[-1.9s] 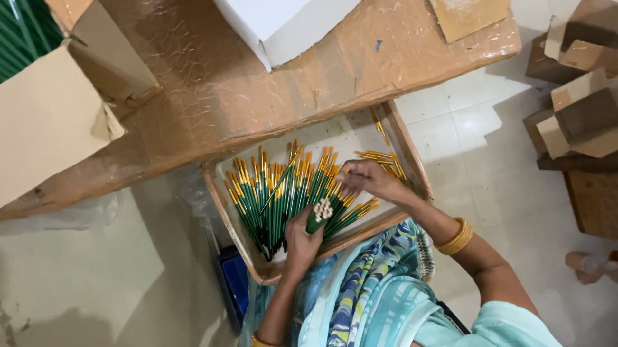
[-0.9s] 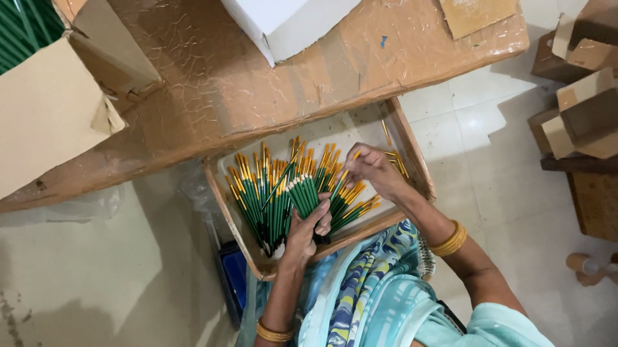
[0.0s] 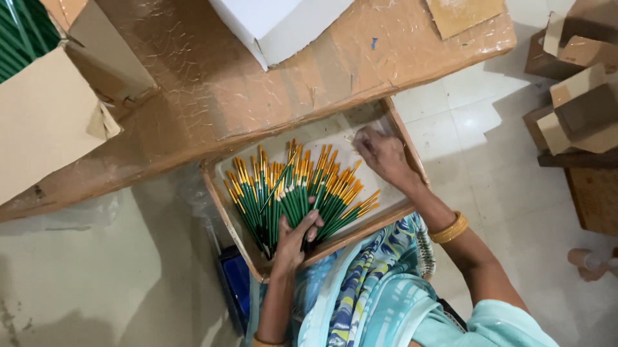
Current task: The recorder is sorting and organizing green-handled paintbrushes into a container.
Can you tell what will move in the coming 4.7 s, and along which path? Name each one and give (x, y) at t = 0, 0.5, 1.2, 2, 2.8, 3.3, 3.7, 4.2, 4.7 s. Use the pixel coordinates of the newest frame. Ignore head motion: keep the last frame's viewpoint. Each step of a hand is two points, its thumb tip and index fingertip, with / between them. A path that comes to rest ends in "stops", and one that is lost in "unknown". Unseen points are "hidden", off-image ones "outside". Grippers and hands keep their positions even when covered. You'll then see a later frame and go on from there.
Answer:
bunch of bare green brush handles: (295, 206) (305, 201) (291, 219) (321, 221) (302, 205) (303, 207) (307, 214) (296, 213) (313, 210)
gold brush head with orange bristles: hidden hidden hidden hidden hidden hidden hidden (366, 165) (352, 178)
left hand: (313, 213)/(311, 200) (327, 209)/(329, 200) (304, 221)/(305, 210) (321, 226)/(316, 210) (321, 212)/(324, 201) (322, 215)/(328, 206) (307, 219)/(307, 200) (312, 218)/(312, 217) (332, 215)/(335, 206)
right hand: (356, 143)/(360, 139) (346, 169)/(345, 172) (365, 151)/(365, 145) (339, 189)/(339, 194) (352, 163)/(349, 167) (352, 173)/(351, 175) (371, 162)/(371, 158) (357, 169)/(361, 167) (348, 182)/(347, 184)

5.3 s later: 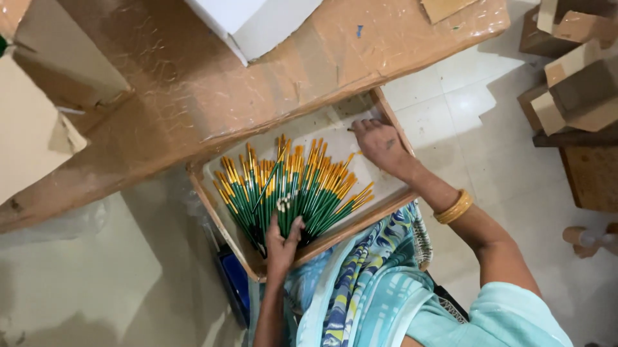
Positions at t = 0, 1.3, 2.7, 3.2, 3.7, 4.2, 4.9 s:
bunch of bare green brush handles: (285, 216) (285, 217) (321, 213) (286, 217) (299, 206) (300, 220) (296, 207)
left hand: (298, 220)/(281, 206) (299, 225)/(297, 212) (323, 217)/(320, 205) (298, 222)/(299, 213) (319, 211)/(323, 200) (298, 233)/(297, 211) (315, 215)/(320, 202)
right hand: (361, 136)/(359, 130) (382, 162)/(380, 152) (340, 178)/(341, 182) (354, 138)/(357, 127) (347, 163)/(346, 167) (362, 143)/(359, 130) (343, 167)/(341, 170)

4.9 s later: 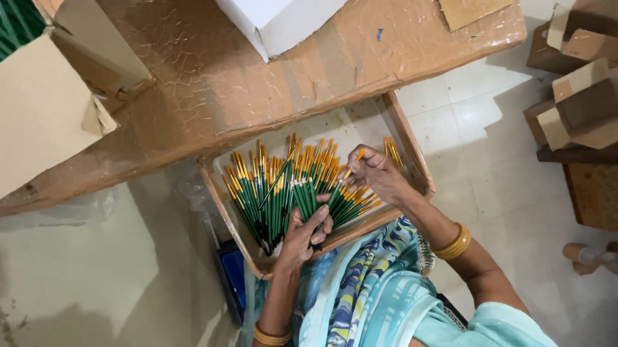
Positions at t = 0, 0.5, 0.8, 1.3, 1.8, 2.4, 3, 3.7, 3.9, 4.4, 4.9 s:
bunch of bare green brush handles: (305, 200) (312, 206) (311, 214) (296, 208) (308, 200) (298, 205) (311, 200) (285, 205) (296, 209) (316, 201) (325, 206)
gold brush head with orange bristles: hidden hidden hidden (371, 137) (371, 137) (362, 133) (361, 162) hidden hidden hidden hidden
left hand: (324, 209)/(328, 197) (330, 209)/(332, 198) (308, 219)/(308, 201) (307, 216)/(308, 215) (327, 208)/(334, 200) (309, 212)/(312, 202) (329, 208)/(334, 195) (298, 207)/(299, 197) (303, 218)/(306, 209) (329, 210)/(332, 195) (333, 209)/(337, 197)
right hand: (354, 162)/(352, 165) (348, 173)/(348, 174) (363, 167)/(375, 160) (374, 143)/(374, 134) (354, 172)/(352, 175) (363, 140)/(365, 136) (360, 160)/(358, 163) (386, 154)/(381, 137) (370, 149)/(369, 144) (358, 162)/(356, 165) (353, 168)/(353, 171)

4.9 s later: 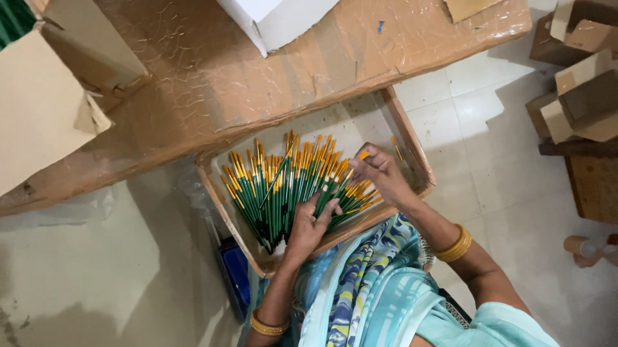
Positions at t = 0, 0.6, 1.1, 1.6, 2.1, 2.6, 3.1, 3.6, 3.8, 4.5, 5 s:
bunch of bare green brush handles: (326, 200) (284, 206) (305, 204) (312, 208) (302, 189) (365, 122) (391, 26) (397, 21) (402, 23) (408, 4) (408, 12)
left hand: (334, 203)/(338, 191) (296, 207)/(298, 197) (313, 211)/(315, 193) (329, 210)/(334, 200) (321, 184)/(325, 171) (305, 160)/(302, 142) outside outside outside outside (273, 211)/(255, 196)
right hand: (354, 162)/(354, 166) (397, 164)/(396, 155) (349, 162)/(347, 164) (348, 179)/(349, 180) (339, 197)/(337, 183) (389, 145)/(380, 146) (417, 36)/(423, 23) (420, 36)/(427, 25) (422, 35)/(430, 27) (419, 30)/(434, 7) (311, 137)/(291, 129)

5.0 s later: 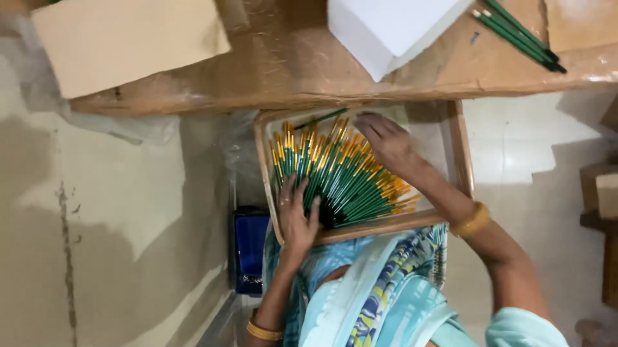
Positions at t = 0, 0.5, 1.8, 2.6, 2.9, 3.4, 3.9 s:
bundle of green paintbrushes with orange tips: (338, 176) (325, 178) (355, 165) (361, 191) (345, 168) (348, 180) (350, 186)
left hand: (314, 198)/(302, 178) (301, 189)/(270, 173) (360, 193)/(336, 140) (360, 221)/(348, 184) (350, 190)/(335, 157) (352, 200)/(335, 168) (349, 210)/(341, 180)
right hand: (373, 138)/(358, 125) (377, 162)/(359, 148) (377, 181)/(363, 177) (357, 208)/(355, 196) (337, 177)/(344, 165) (347, 200)/(349, 183) (344, 196)/(338, 190)

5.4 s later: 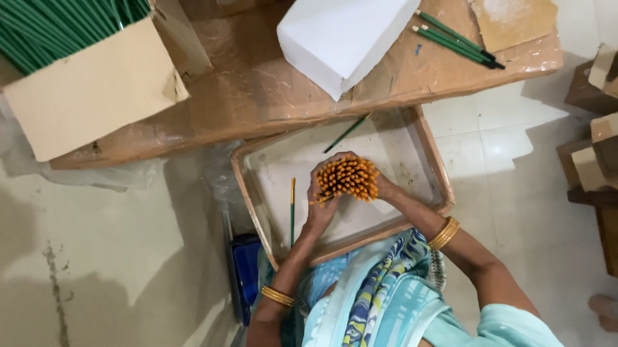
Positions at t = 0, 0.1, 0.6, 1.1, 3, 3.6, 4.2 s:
bundle of green paintbrushes with orange tips: (346, 181) (345, 176) outside outside hidden hidden hidden
single green paintbrush with orange tip: (348, 133) (348, 133) (348, 133) (348, 133) (348, 133) (351, 140) (379, 214)
single green paintbrush with orange tip: (293, 212) (293, 212) (293, 212) (293, 212) (293, 212) (296, 173) (378, 218)
left hand: (344, 190)/(329, 169) (341, 192)/(329, 171) outside unknown
right hand: (343, 184)/(335, 159) (343, 176)/(335, 151) (318, 28)/(310, 5) outside (316, 129)/(308, 115) (352, 153)/(347, 136) (385, 232)/(388, 208)

